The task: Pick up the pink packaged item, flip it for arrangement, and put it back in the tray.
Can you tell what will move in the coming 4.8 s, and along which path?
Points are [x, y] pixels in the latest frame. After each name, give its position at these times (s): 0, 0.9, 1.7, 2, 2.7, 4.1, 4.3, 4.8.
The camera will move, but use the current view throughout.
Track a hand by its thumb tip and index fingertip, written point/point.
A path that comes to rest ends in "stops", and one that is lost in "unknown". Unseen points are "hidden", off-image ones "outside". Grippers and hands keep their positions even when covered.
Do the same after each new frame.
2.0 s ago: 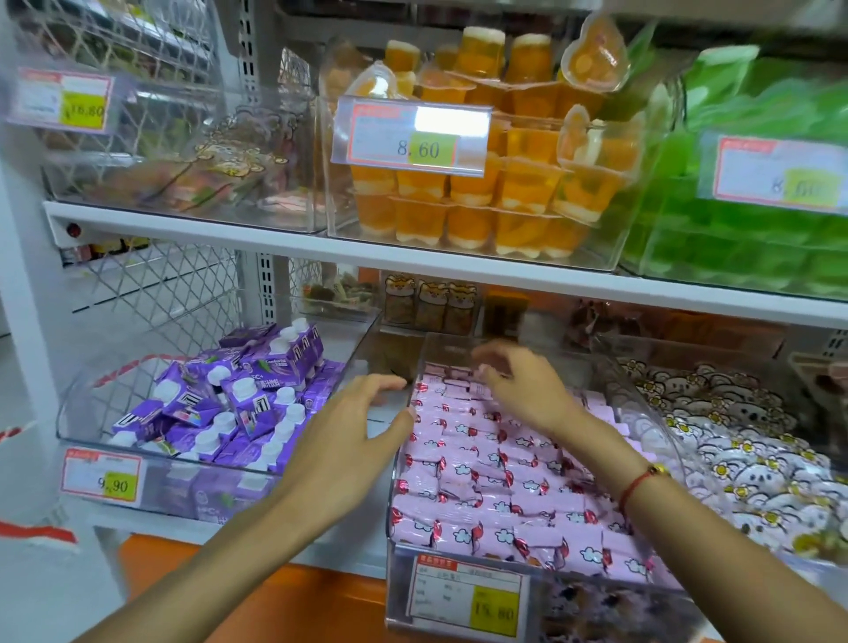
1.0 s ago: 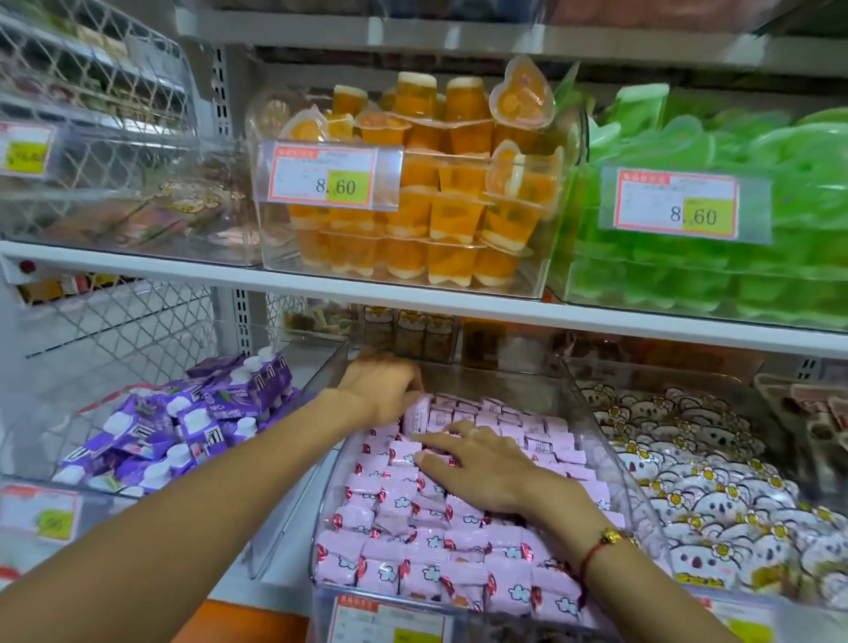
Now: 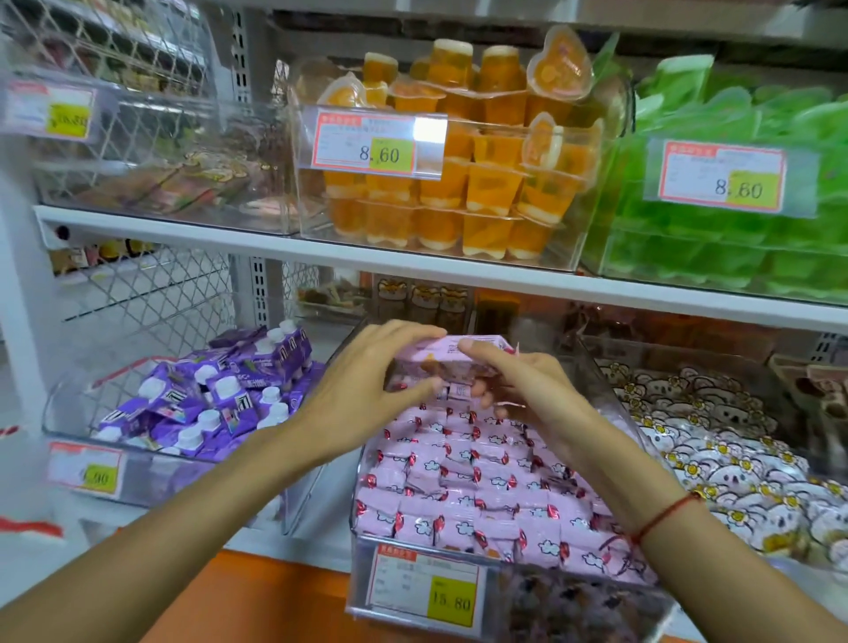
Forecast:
pink snack packet: hidden hidden hidden hidden hidden [493, 345] [530, 354] [510, 362]
left hand: [443, 378]/[446, 333] [382, 400]/[392, 385] [384, 402]/[393, 387] [393, 391]/[399, 358] [463, 391]/[460, 390] [481, 357]/[476, 337] [484, 363]/[484, 338] [435, 389]/[444, 397]
right hand: [458, 340]/[456, 372] [462, 367]/[483, 341] [409, 407]/[398, 387] [437, 391]/[430, 367] [468, 419]/[452, 403] [503, 328]/[496, 339] [535, 339]/[539, 341] [515, 350]/[528, 355]

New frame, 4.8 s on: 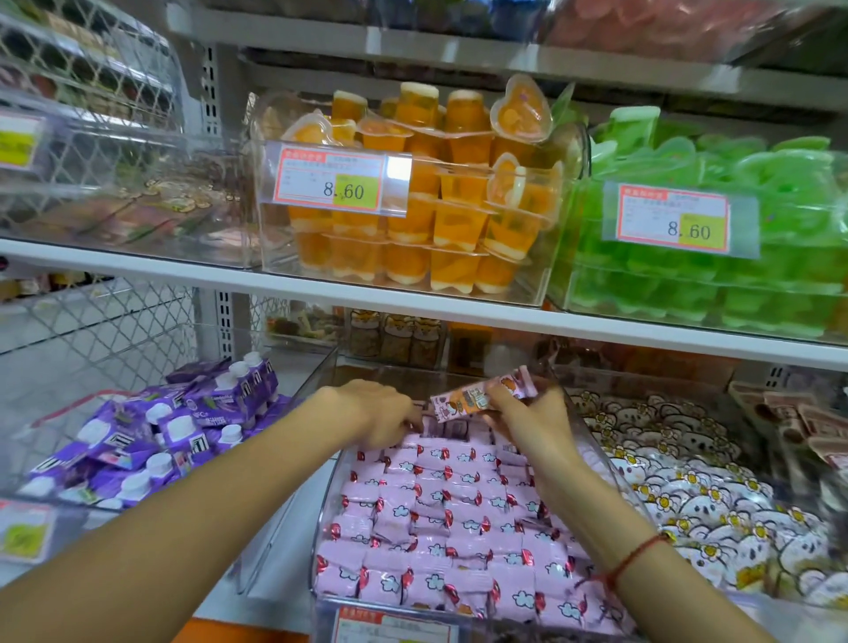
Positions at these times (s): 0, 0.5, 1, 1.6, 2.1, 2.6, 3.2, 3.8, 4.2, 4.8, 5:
pink snack packet: [482, 395] [431, 418] hidden hidden hidden hidden hidden hidden hidden hidden hidden
pink snack packet: hidden hidden hidden hidden hidden hidden [469, 386] [496, 387] [511, 394] [451, 427] hidden
left hand: [407, 424]/[416, 432] [403, 394]/[441, 378] [419, 422]/[448, 414] [409, 440]/[439, 447] [455, 440]/[456, 435] [458, 414]/[451, 416] [415, 363]/[431, 368] [472, 418]/[480, 387] [425, 426]/[451, 418] [415, 423]/[438, 420] [439, 416]/[462, 413]
right hand: [486, 383]/[500, 387] [438, 433]/[434, 424] [460, 464]/[452, 442] [459, 442]/[455, 416] [460, 461]/[452, 445] [459, 461]/[451, 443] [464, 403]/[500, 358] [479, 401]/[497, 382] [509, 391]/[516, 398] [457, 434]/[452, 415] [514, 399]/[479, 376]

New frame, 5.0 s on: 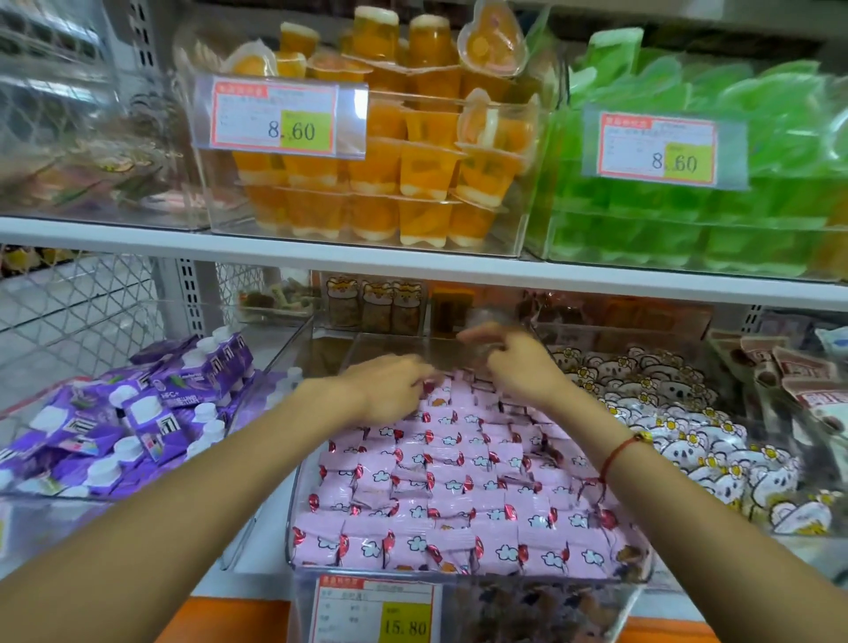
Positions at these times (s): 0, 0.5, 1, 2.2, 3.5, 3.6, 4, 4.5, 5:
pink snack packet: hidden hidden hidden [468, 376] [461, 394] hidden hidden hidden hidden
pink snack packet: hidden hidden hidden hidden hidden hidden hidden [483, 395] [505, 365]
left hand: [420, 380]/[444, 376] [425, 400]/[443, 391] [469, 406]/[470, 402] [441, 352]/[437, 352] [445, 409]/[443, 390] [445, 407]/[449, 372] [479, 420]/[475, 405] [481, 423]/[489, 411] [476, 406]/[465, 341]
right hand: [495, 358]/[459, 338] [459, 411]/[453, 392] [457, 431]/[447, 414] [483, 349]/[483, 370] [475, 404]/[451, 399] [485, 401]/[452, 387] [485, 400]/[477, 392] [484, 381]/[484, 380] [552, 330]/[552, 330]

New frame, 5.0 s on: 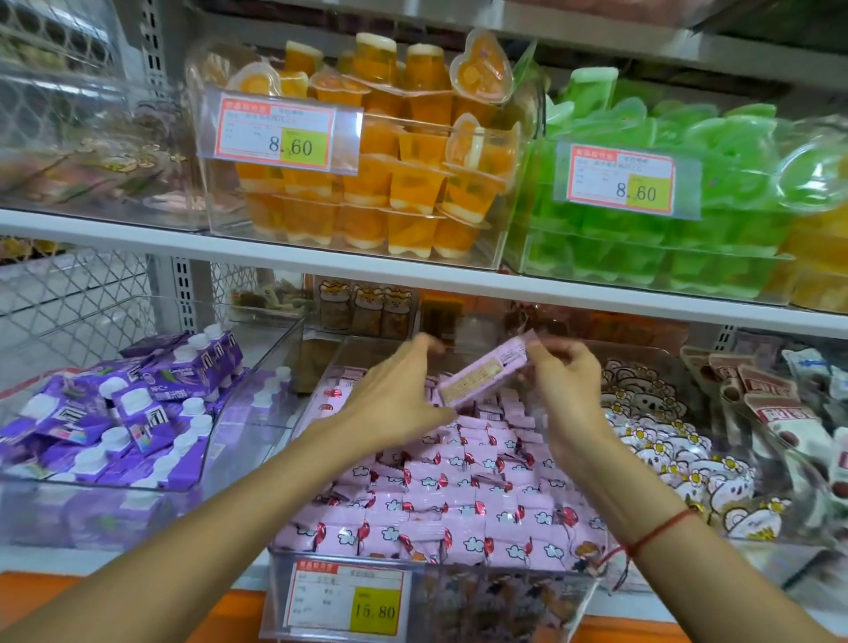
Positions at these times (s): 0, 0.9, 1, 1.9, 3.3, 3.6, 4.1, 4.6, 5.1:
pink snack packet: [484, 371] [457, 391] [475, 380] [476, 381] hidden hidden hidden hidden hidden
pink snack packet: hidden hidden hidden hidden [492, 400] [514, 375] [486, 360] [488, 362] [502, 363]
left hand: [455, 410]/[447, 347] [466, 346]/[461, 380] [450, 337]/[457, 371] [452, 423]/[468, 413] [476, 420]/[495, 418] [480, 417]/[494, 408] [484, 343]/[482, 359] [458, 321]/[475, 362] [466, 413]/[470, 408]
right hand: [529, 340]/[529, 340] [463, 389]/[454, 361] [475, 388]/[479, 357] [478, 384]/[476, 357] [490, 375]/[491, 378] [549, 335]/[537, 333] [553, 328]/[533, 351] [487, 378]/[494, 342] [493, 363]/[505, 351]

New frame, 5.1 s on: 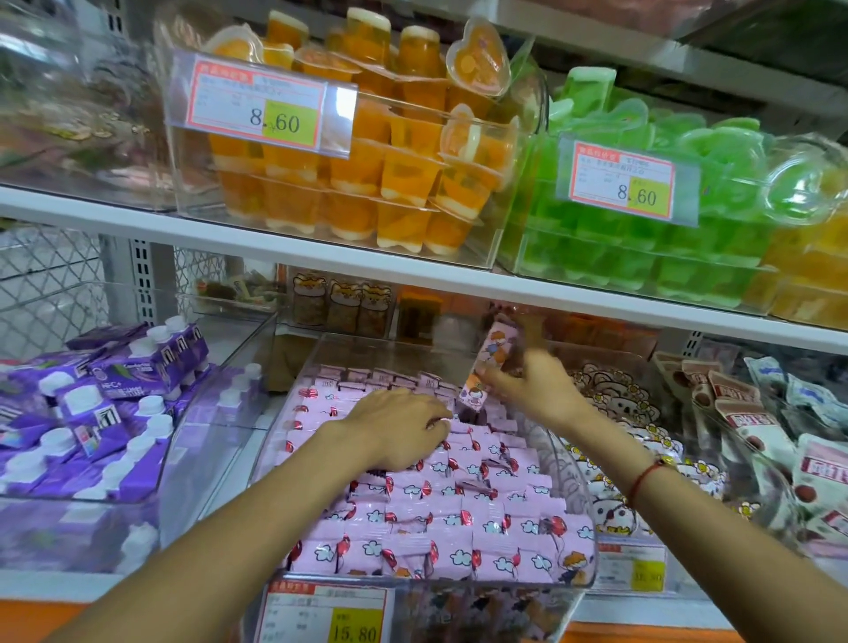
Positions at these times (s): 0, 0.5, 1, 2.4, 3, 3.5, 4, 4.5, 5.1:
pink snack packet: [488, 365] [476, 403] hidden hidden hidden hidden hidden hidden hidden
pink snack packet: hidden hidden hidden [529, 376] [517, 384] [471, 377] [504, 378] hidden hidden
left hand: [449, 416]/[452, 411] [451, 418]/[450, 413] [449, 420]/[455, 401] [505, 406]/[528, 346] [492, 344]/[488, 366] [471, 379]/[456, 358] [506, 381]/[498, 338] [503, 408]/[506, 371] [380, 376]/[389, 328]
right hand: [478, 365]/[491, 352] [470, 405]/[478, 380] [520, 384]/[498, 379] [578, 374]/[565, 374] [533, 362]/[527, 364] [551, 426]/[540, 416] [552, 427]/[541, 414] [550, 428]/[538, 415] [543, 420]/[541, 393]

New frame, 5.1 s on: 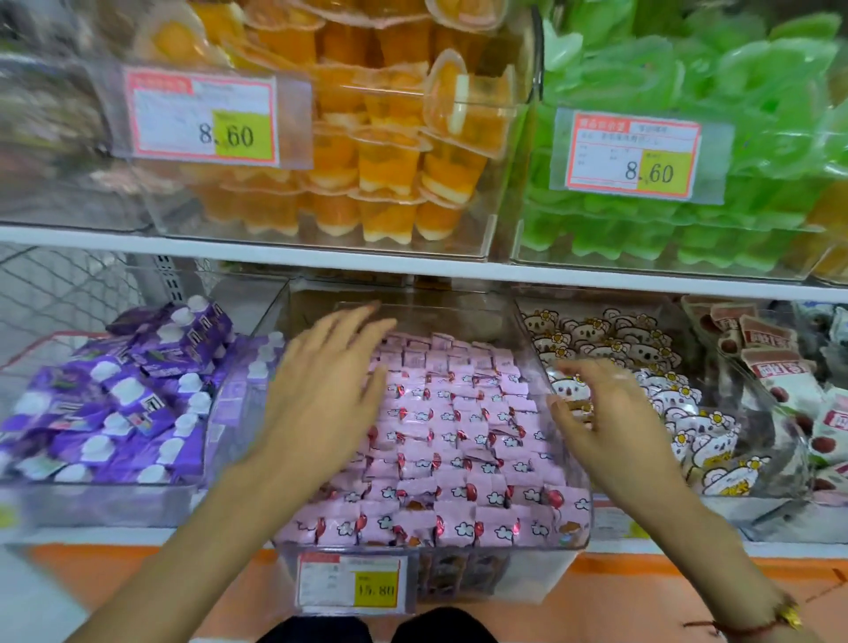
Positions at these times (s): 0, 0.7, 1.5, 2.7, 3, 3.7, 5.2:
pink snack packet: hidden hidden [345, 354] [349, 360] [322, 375] [342, 330] hidden
left hand: [384, 363]/[391, 311] [302, 390]/[308, 363] [302, 391]/[310, 363] [334, 377]/[331, 352] [339, 368]/[332, 371] [296, 409]/[305, 376] [351, 303]/[350, 308]
right hand: [550, 391]/[549, 362] [349, 357]/[347, 353] [335, 358]/[337, 336] [405, 322]/[388, 358] [345, 384]/[335, 320] [342, 339]/[351, 303] [397, 366]/[395, 352]

